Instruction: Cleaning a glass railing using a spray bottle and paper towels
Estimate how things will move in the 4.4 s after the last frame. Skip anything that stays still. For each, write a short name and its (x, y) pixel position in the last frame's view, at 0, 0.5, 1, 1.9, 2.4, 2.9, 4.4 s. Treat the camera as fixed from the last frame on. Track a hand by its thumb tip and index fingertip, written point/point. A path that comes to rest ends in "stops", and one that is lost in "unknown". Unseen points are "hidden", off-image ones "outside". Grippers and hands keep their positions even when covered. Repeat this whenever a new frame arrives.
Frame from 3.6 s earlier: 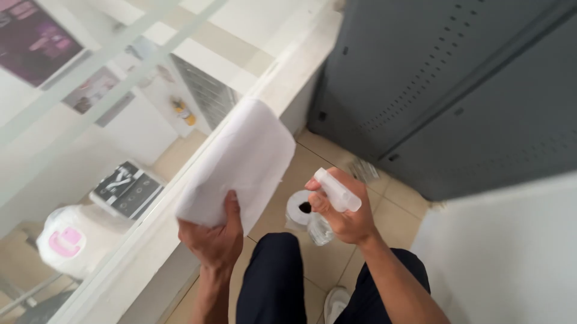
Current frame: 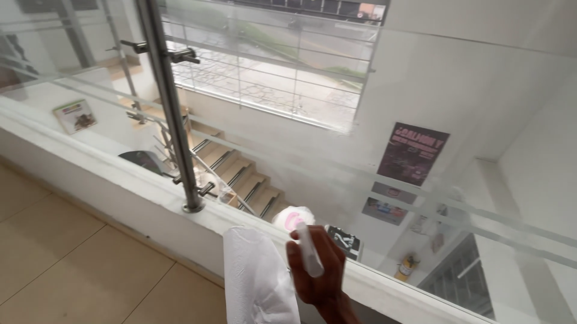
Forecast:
white paper towel: hidden hidden hidden outside outside outside (388, 212)
clear spray bottle: (308, 257) (301, 282) outside outside outside outside hidden
right hand: (294, 243)/(293, 241) (290, 266)/(294, 269) (402, 312)/outside outside outside outside (360, 229)/(371, 191)

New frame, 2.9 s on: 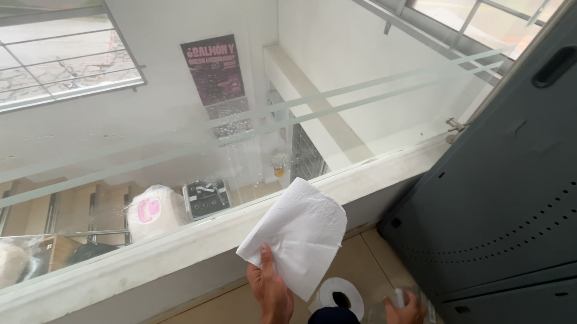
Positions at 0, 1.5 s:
white paper towel: (296, 236) (179, 164)
left hand: (261, 248)/(267, 240) (186, 246)/(170, 248)
right hand: (385, 296)/(408, 294) (167, 197)/(145, 157)

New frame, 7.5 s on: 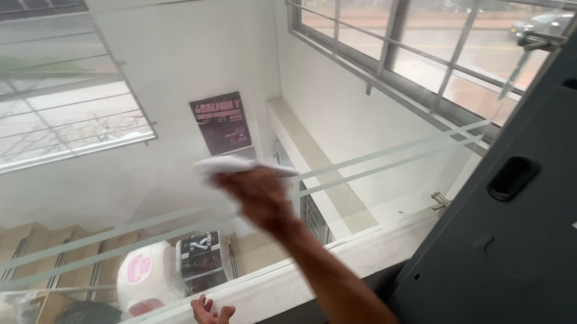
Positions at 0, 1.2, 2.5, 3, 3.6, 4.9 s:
white paper towel: (242, 167) (228, 200) (294, 229) (242, 256) (225, 275) (323, 259)
left hand: (232, 307)/(207, 297) (215, 319)/(190, 306) outside outside outside outside
right hand: (234, 184)/(217, 180) (231, 219)/(226, 204) (289, 230)/(290, 232) (241, 270)/(243, 274) (237, 277)/(248, 267) (317, 267)/(315, 262)

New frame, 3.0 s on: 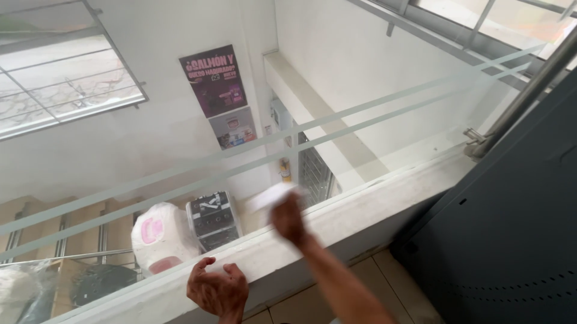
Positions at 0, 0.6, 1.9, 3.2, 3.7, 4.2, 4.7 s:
white paper towel: (275, 196) (262, 212) (352, 196) (273, 239) (380, 174) (354, 154) (374, 94)
right hand: (276, 209)/(277, 213) (273, 214)/(285, 203) (347, 204)/(344, 199) (274, 236)/(271, 236) (378, 175)/(380, 170) (357, 154)/(357, 153) (384, 86)/(381, 86)

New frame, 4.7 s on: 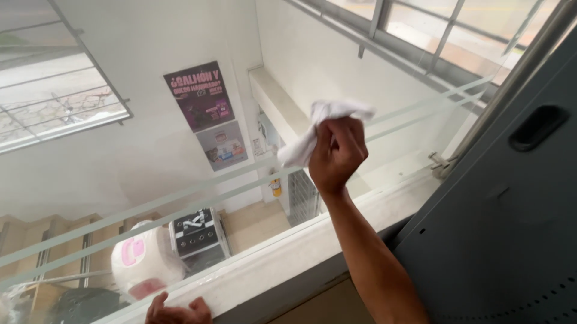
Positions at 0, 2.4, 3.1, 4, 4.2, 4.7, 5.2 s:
white paper towel: (325, 126) (113, 34) (70, 96) (70, 165) (61, 163) outside outside
left hand: (191, 305)/(164, 296) (209, 291)/(189, 286) outside outside outside outside outside
right hand: (333, 118)/(330, 118) (120, 72)/(71, 37) (62, 109)/(67, 96) (60, 174)/(48, 162) (57, 168)/(40, 142) outside outside

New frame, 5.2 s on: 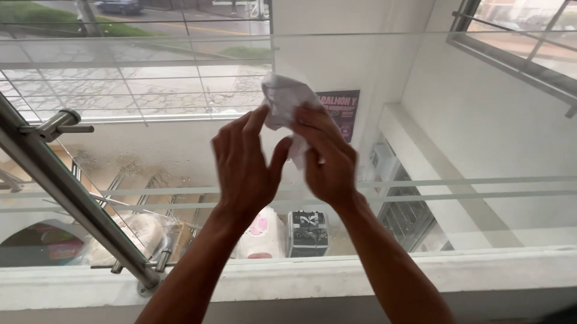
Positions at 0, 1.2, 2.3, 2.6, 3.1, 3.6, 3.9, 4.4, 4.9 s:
white paper towel: (293, 110) (168, 146) (44, 66) (21, 65) (112, 131) (69, 162) (141, 234) (41, 158) (128, 235)
left hand: (284, 138)/(260, 106) (120, 148)/(127, 146) (44, 163)/(14, 121) (44, 170)/outside (19, 188)/outside (16, 200)/(7, 163) (68, 233)/(51, 200) (70, 249)/(44, 216) (89, 251)/(81, 223)
right hand: (307, 136)/(292, 123) (193, 156)/(193, 128) (35, 95)/(7, 82) (17, 100)/outside (111, 147)/(93, 142) (49, 187)/(39, 181) (131, 251)/(121, 250) (34, 168)/(14, 161) (122, 244)/(106, 242)

